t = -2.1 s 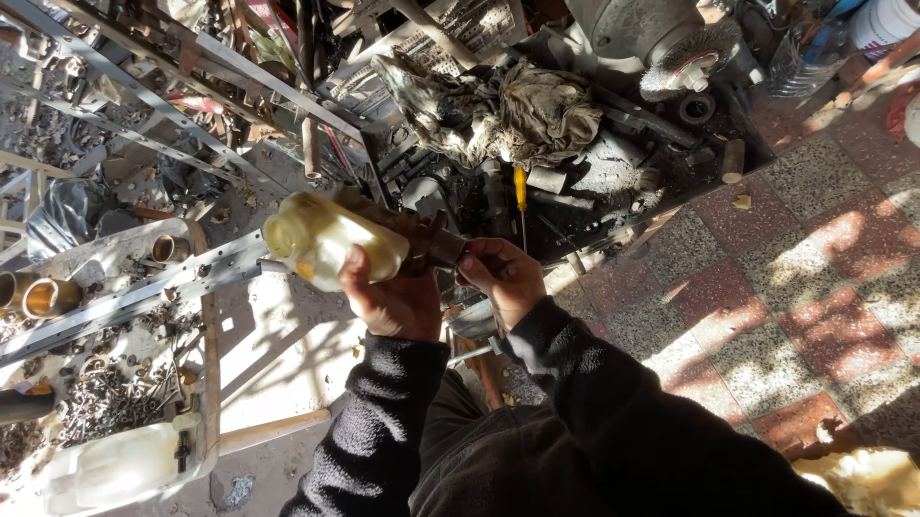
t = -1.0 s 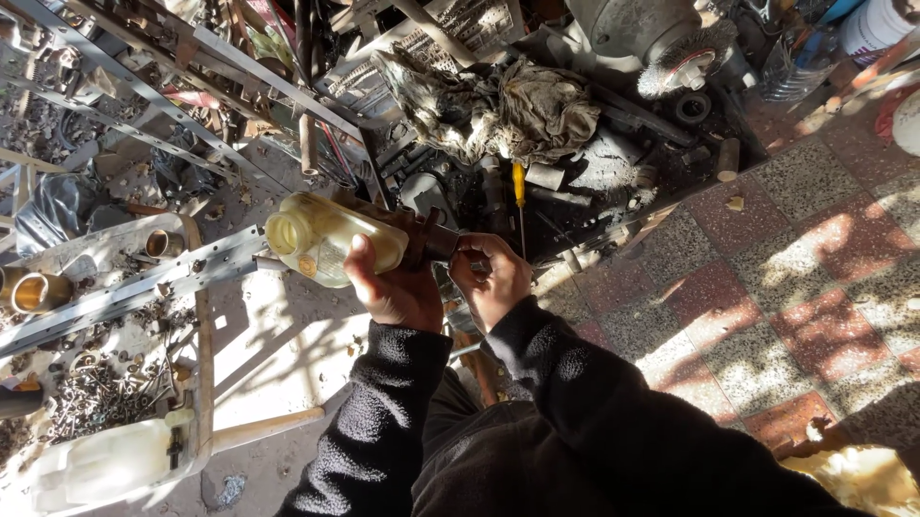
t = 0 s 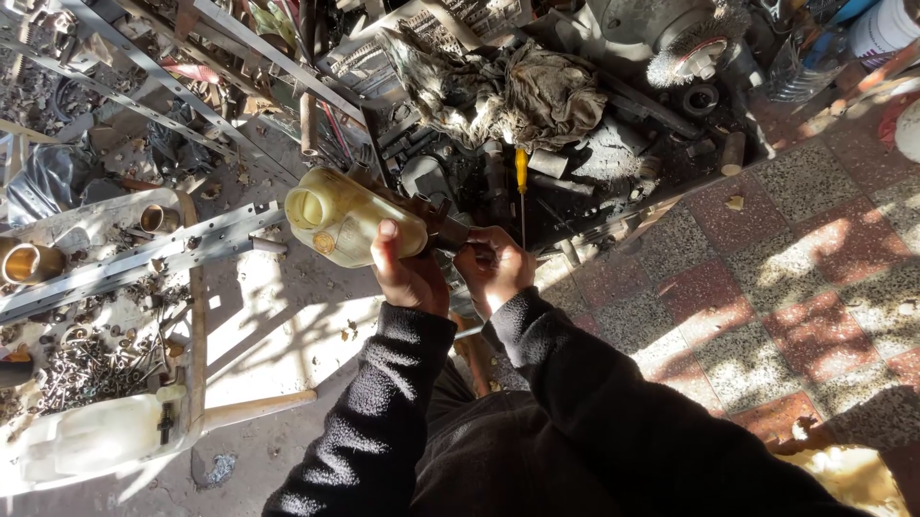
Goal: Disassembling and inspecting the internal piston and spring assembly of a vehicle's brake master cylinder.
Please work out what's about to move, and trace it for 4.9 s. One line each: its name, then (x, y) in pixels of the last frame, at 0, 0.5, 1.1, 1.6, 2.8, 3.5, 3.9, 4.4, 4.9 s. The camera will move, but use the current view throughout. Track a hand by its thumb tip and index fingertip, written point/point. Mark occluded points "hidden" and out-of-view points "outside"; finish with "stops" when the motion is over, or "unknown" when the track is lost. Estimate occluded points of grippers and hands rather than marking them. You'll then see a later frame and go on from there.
brake master cylinder with plastic reservoir: (374, 220) (375, 217) (379, 216) (372, 219) (425, 251) (419, 235) (407, 235) (394, 235) (369, 237)
left hand: (387, 228)/(393, 199) (388, 222)/(389, 200) (390, 216)/(396, 204) (382, 213)/(396, 204) (478, 263)/(444, 223) (465, 270)/(425, 220) (462, 267)/(453, 235) (425, 248)/(404, 223) (335, 247)/(368, 195)
right hand: (463, 252)/(470, 238) (452, 249)/(461, 241) (454, 249)/(463, 242) (460, 244)/(465, 236) (512, 249)/(508, 247) (507, 259)/(505, 253) (503, 267)/(502, 256) (498, 269)/(496, 258) (466, 275)/(474, 239)

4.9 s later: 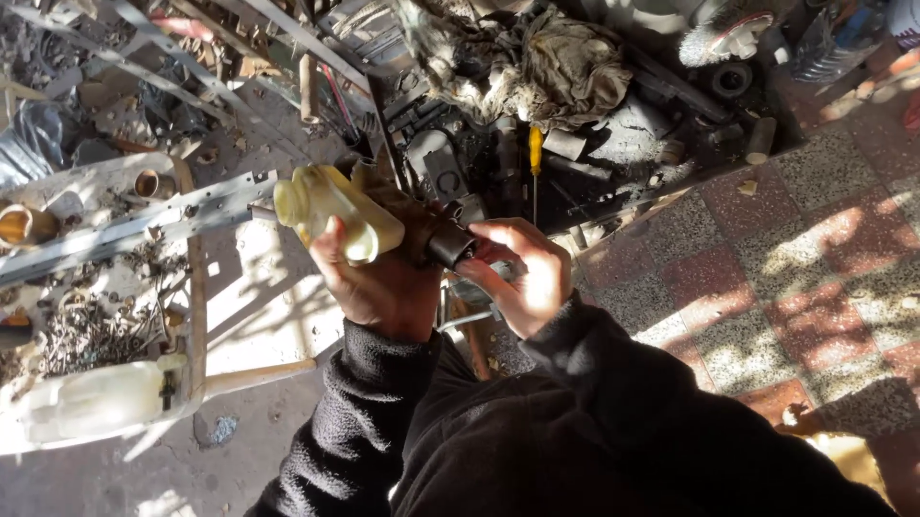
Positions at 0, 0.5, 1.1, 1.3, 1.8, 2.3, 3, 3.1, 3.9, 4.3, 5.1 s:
brake master cylinder with plastic reservoir: (368, 218) (352, 211) (358, 198) (358, 193) (355, 206) (376, 211) (380, 217) (383, 216) (378, 213) (369, 211) (364, 213)
left hand: (331, 229)/(367, 172) (311, 213)/(356, 176) (313, 202)/(360, 159) (301, 206)/(353, 156) (352, 220)/(372, 168) (385, 232)/(390, 183) (388, 236)/(402, 189) (387, 237)/(399, 191) (359, 226)/(381, 173) (354, 217)/(381, 171) (362, 223)/(394, 182)
right hand: (468, 259)/(478, 222) (465, 233)/(473, 203) (468, 229)/(482, 210) (473, 223)/(484, 210) (468, 241)/(475, 225) (480, 248)/(486, 236) (482, 252)/(489, 239) (483, 252)/(489, 241) (483, 245)/(497, 223) (486, 247)/(500, 219) (473, 244)/(479, 218)

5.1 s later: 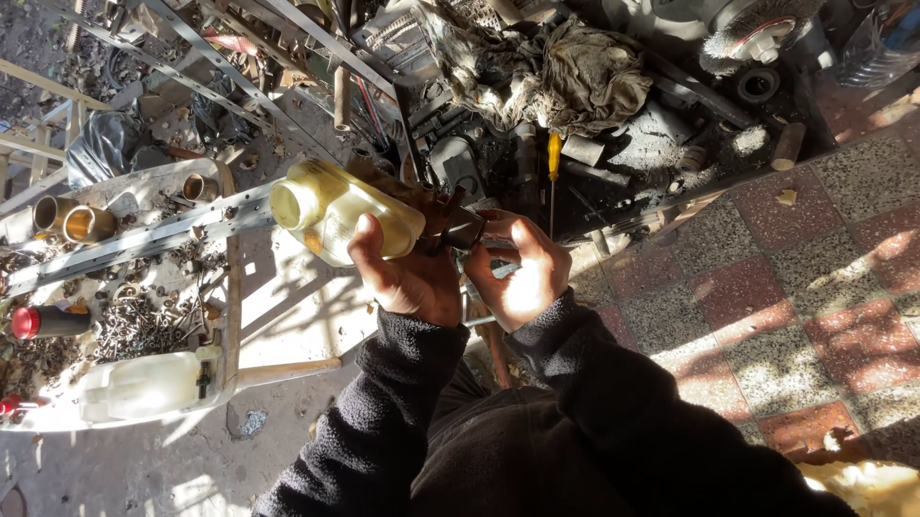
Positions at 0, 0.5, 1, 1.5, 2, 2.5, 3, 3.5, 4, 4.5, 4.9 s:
brake master cylinder with plastic reservoir: (369, 214) (378, 194) (379, 189) (376, 193) (381, 198) (392, 208) (400, 211) (388, 181) (343, 59) outside (315, 54)
left hand: (365, 223)/(401, 186) (390, 206)/(399, 172) (394, 198)/(406, 166) (379, 203)/(404, 169) (379, 210)/(412, 175) (398, 224)/(419, 185) (410, 229)/(420, 185) (353, 197)/(379, 164) (409, 108)/(432, 28) (295, 237)/(234, 211) (309, 263)/(192, 196)
right hand: (474, 246)/(480, 221) (475, 235)/(488, 217) (474, 230)/(488, 216) (480, 229)/(489, 214) (478, 236)/(488, 227) (489, 244)/(496, 234) (491, 245)/(497, 237) (500, 215)/(492, 189) (359, 147)/(258, 63) outside outside

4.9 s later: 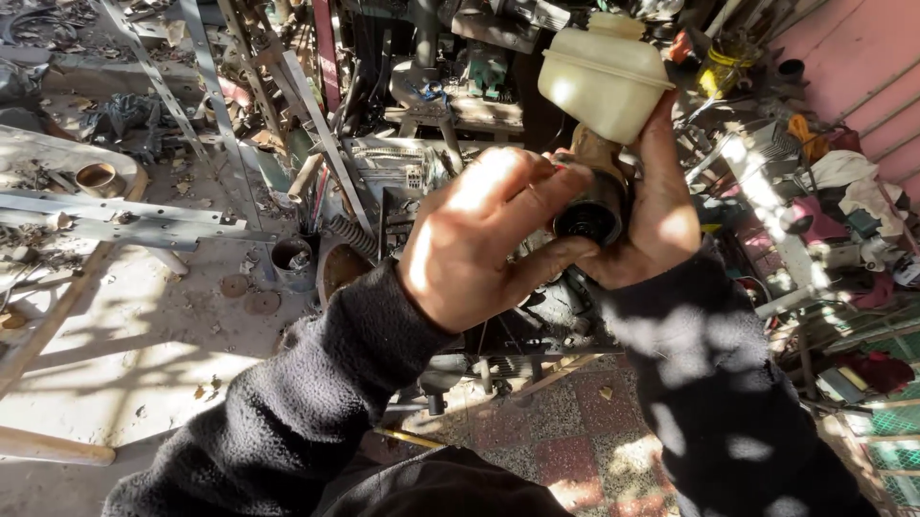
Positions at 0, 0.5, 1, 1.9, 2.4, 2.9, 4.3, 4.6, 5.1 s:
brake master cylinder with plastic reservoir: (601, 129) (587, 147) (665, 195) (756, 278) (720, 217) (721, 206) (701, 198) (695, 205) (689, 207)
yellow-handled screwdriver: (504, 291) (504, 291) (504, 291) (510, 232) (455, 209) (445, 228) (451, 249) (454, 248) (466, 246)
left hand: (587, 249)/(579, 164) (585, 272)/(595, 179) (544, 239)/(531, 213) (519, 238)/(501, 174) (458, 209)/(309, 136) (451, 228)/(312, 191) (427, 238)/(356, 232) (430, 237)/(362, 229) (421, 234)/(372, 213)
right hand: (691, 84)/(598, 73) (651, 127)/(570, 128) (729, 183)/(644, 174) (826, 279)/(748, 246) (811, 218)/(703, 190) (826, 203)/(729, 162) (788, 194)/(673, 173) (792, 197)/(691, 161) (777, 192)/(675, 166)

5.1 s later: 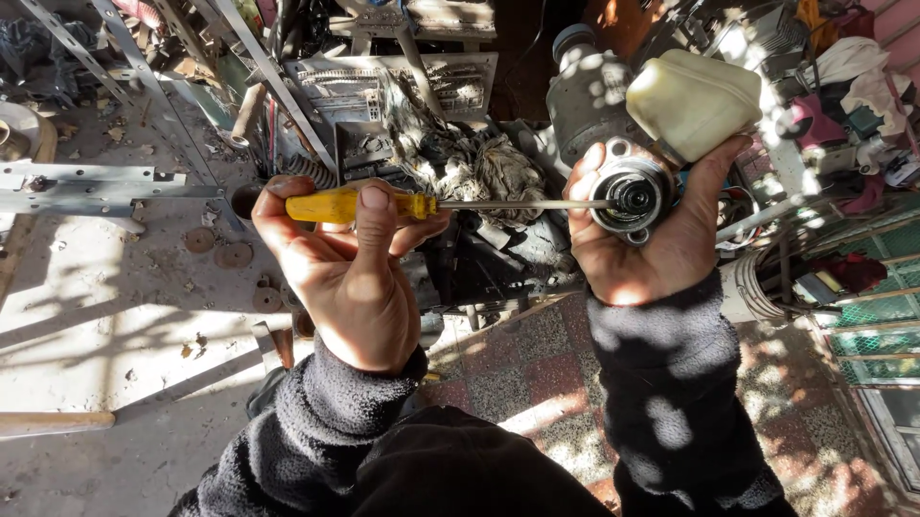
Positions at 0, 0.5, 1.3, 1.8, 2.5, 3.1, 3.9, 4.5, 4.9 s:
brake master cylinder with plastic reservoir: (666, 144) (663, 148) (633, 173) (629, 188) (636, 182) (642, 180) (656, 174) (645, 173) (641, 177)
yellow-handled screwdriver: (421, 205) (415, 196) (404, 197) (425, 182) (436, 230) (435, 228) (494, 304) (505, 301) (505, 303)
left hand: (367, 196)/(306, 173) (383, 182)/(305, 181) (369, 171)/(277, 143) (389, 151)/(332, 116) (393, 207)/(343, 186) (400, 207)/(351, 208) (488, 323)/(485, 289) (492, 333)/(504, 280) (501, 327)/(511, 285)
right hand: (762, 124)/(652, 96) (746, 134)/(633, 121) (702, 163)/(607, 153) (700, 176)/(619, 142) (704, 179)/(633, 142) (699, 181)/(623, 165) (726, 184)/(649, 157) (701, 179)/(630, 146) (684, 180)/(627, 162)

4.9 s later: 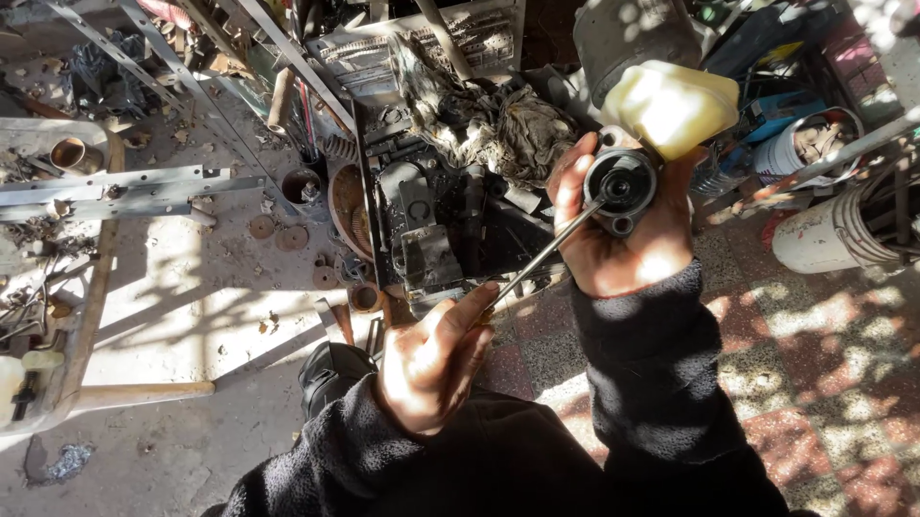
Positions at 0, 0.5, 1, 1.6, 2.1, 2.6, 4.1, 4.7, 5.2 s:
brake master cylinder with plastic reservoir: (651, 141) (665, 184) (680, 232) (604, 209) (542, 191) (524, 168) (472, 165) (494, 146) (489, 154)
yellow-handled screwdriver: (496, 297) (445, 225) (504, 208) (502, 218) stops
small metal piston: hidden hidden hidden (553, 251) (411, 230) (375, 237) (372, 244) (364, 246) (351, 244)
left hand: (486, 327)/(488, 285) (442, 249)/(446, 227) (529, 218)/(497, 192) (552, 286)/(542, 244) (397, 251)/(397, 220) (349, 251)/(365, 231) (366, 261)/(402, 242) (368, 257)/(406, 253) (357, 255)/(389, 249)
right hand: (707, 137)/(631, 125) (725, 184)/(652, 156) (739, 235)/(669, 220) (653, 205)/(582, 198) (583, 181)/(528, 184) (555, 155)/(508, 168) (482, 217)/(495, 164) (517, 166)/(482, 167) (506, 154)/(487, 157)

